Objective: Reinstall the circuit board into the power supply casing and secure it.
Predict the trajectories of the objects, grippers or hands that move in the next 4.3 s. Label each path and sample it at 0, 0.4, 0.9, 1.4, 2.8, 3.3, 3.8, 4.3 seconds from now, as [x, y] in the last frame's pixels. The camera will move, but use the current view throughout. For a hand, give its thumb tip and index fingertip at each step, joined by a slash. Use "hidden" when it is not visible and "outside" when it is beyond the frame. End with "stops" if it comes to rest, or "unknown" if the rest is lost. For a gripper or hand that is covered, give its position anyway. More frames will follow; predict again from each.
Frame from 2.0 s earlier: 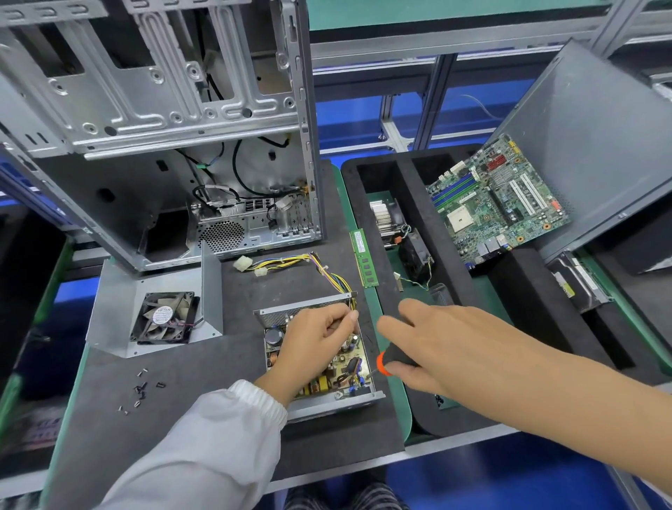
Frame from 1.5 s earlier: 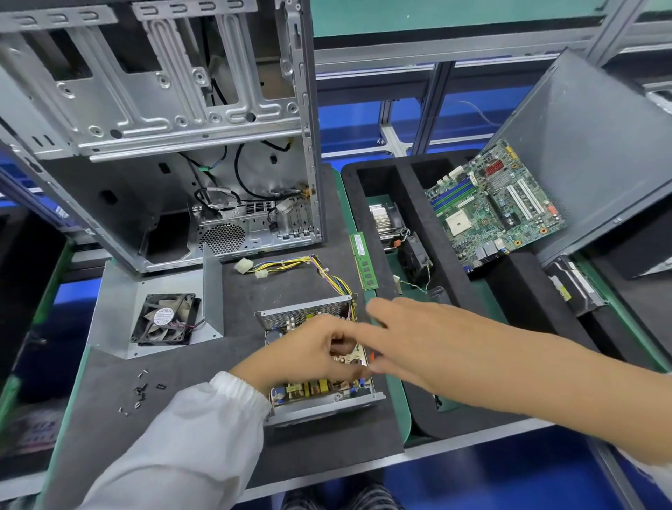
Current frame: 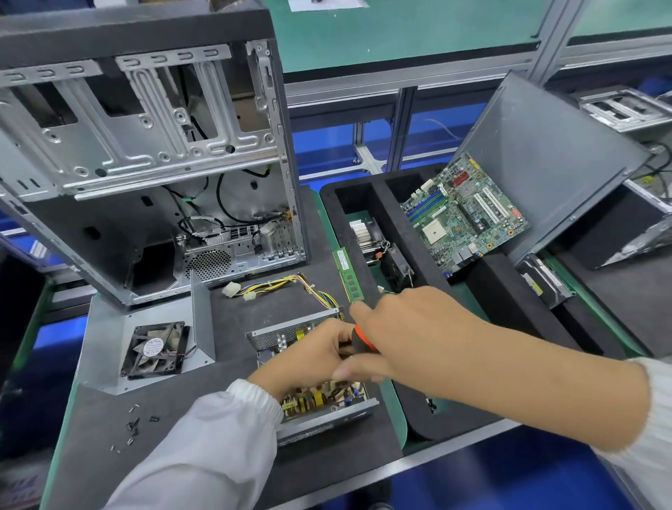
orange and black screwdriver: [361, 340] [368, 356] [367, 352] [368, 351] [361, 343] [372, 344] [379, 336] [400, 341]
left hand: [385, 373]/[376, 365] [388, 377]/[395, 360] [377, 369]/[379, 361] [382, 369]/[390, 359] [380, 372]/[382, 355] [385, 377]/[377, 362] [336, 350]/[339, 347] [359, 372]/[354, 372]
right hand: [334, 368]/[358, 318] [375, 356]/[343, 340] [386, 341]/[339, 334] [390, 349]/[347, 343] [346, 380]/[350, 317] [355, 355]/[359, 327] [364, 325]/[380, 310] [383, 327]/[394, 305]

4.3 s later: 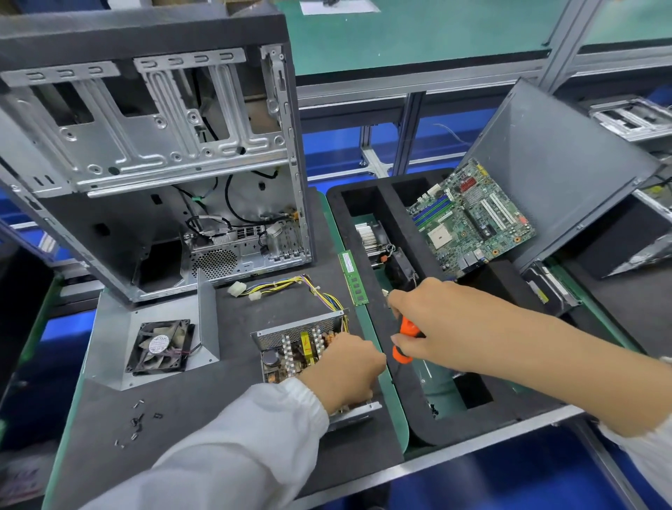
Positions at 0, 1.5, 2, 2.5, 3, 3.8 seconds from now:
orange and black screwdriver: [404, 345] [251, 301] [238, 377] [234, 398] [221, 402] [231, 397]
left hand: [362, 374]/[357, 375] [238, 345]/[248, 337] [247, 406]/[259, 401] [266, 405]/[262, 402] [260, 414]/[259, 408] [259, 406]/[263, 385]
right hand: [388, 331]/[399, 310] [226, 291]/[261, 272] [215, 383]/[243, 357] [210, 410]/[243, 374] [205, 417]/[209, 386] [178, 399]/[236, 352]

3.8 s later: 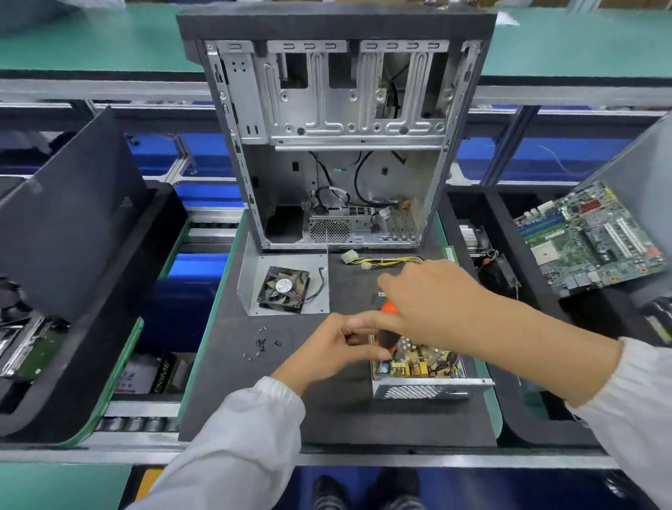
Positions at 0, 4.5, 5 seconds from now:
orange and black screwdriver: [387, 328] [394, 324] [401, 328]
left hand: [394, 348]/[408, 328] [400, 353]/[383, 345] [397, 354]/[401, 342]
right hand: [351, 316]/[389, 295] [379, 321]/[378, 297] [404, 331]/[381, 317]

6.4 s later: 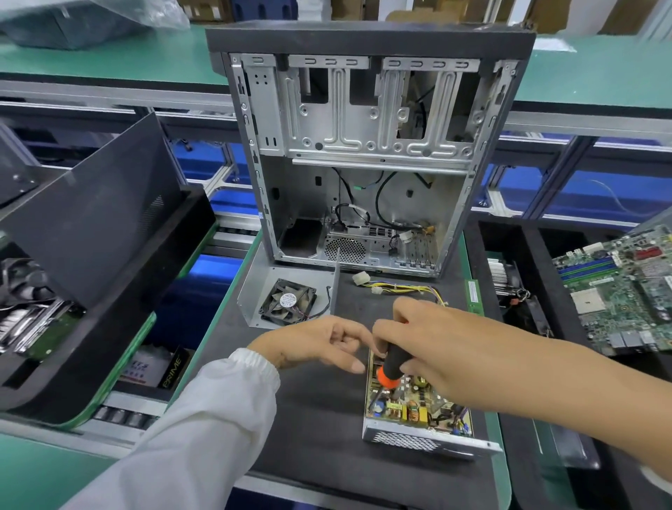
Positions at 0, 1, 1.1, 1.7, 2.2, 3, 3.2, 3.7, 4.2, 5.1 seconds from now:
orange and black screwdriver: [393, 368] [389, 298] [392, 295] [382, 305] [383, 307] [383, 308] [385, 308] [381, 310] [385, 305] [376, 298]
left hand: [363, 369]/[376, 354] [347, 362]/[363, 367] [354, 348]/[363, 355] [370, 350]/[379, 340] stops
right hand: [397, 364]/[377, 345] [387, 290]/[378, 280] [390, 286]/[384, 278] [398, 313]/[375, 285] [393, 308]/[374, 281] [391, 307]/[373, 284] [393, 305]/[374, 278] [384, 308]/[380, 292] [384, 300]/[381, 285] [355, 307]/[369, 290]

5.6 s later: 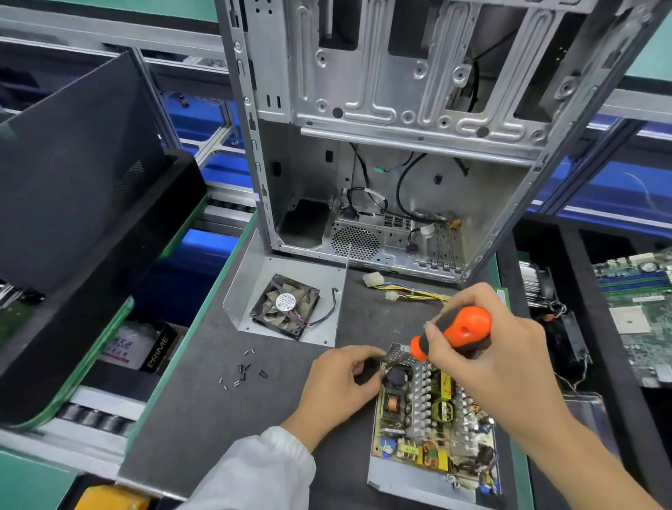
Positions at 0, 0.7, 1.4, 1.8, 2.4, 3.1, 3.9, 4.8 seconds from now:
orange and black screwdriver: [443, 339] [427, 331] [433, 343] [423, 324] [441, 320] [434, 324] [436, 335] [438, 344]
open power supply casing with circuit board: [437, 425] [437, 425] [455, 416] [450, 408] [442, 419] stops
left hand: [384, 372]/[390, 355] [371, 346]/[397, 334] [397, 349]/[395, 372] [397, 330]/[410, 347] [412, 323]/[400, 349] [424, 349]/[423, 356] [436, 348]/[456, 335] [443, 362]/[476, 328]
right hand: [420, 333]/[444, 323] [400, 342]/[430, 321] [410, 368]/[429, 336] [389, 330]/[422, 324] [442, 339]/[424, 315] [426, 355]/[407, 324] [445, 339]/[405, 322] [435, 361]/[407, 323]

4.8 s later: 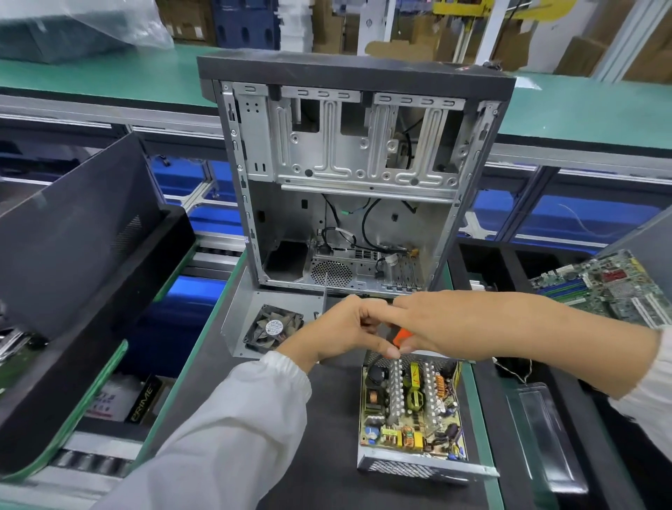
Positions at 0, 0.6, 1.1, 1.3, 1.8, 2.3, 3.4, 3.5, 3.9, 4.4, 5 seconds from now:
orange and black screwdriver: [395, 338] [397, 335] [387, 339] [387, 338] [383, 332] [377, 324] [386, 322] [385, 322] [386, 319] [391, 335] [399, 336]
left hand: [402, 353]/[422, 323] [402, 356]/[400, 343] [385, 344]/[390, 342] [394, 352]/[377, 347] [394, 352]/[391, 342] [392, 348]/[390, 339] [403, 355]/[402, 343] [402, 357]/[404, 346] [401, 355]/[399, 346] [400, 352]/[391, 341] [400, 350]/[393, 334]
right hand: [393, 350]/[372, 325] [404, 352]/[374, 318] [395, 332]/[371, 318] [410, 338]/[377, 333] [387, 337]/[366, 325] [393, 329]/[358, 317] [362, 346]/[376, 292] [359, 322]/[391, 298] [358, 325]/[394, 301] [366, 319]/[396, 305] [394, 348]/[378, 315]

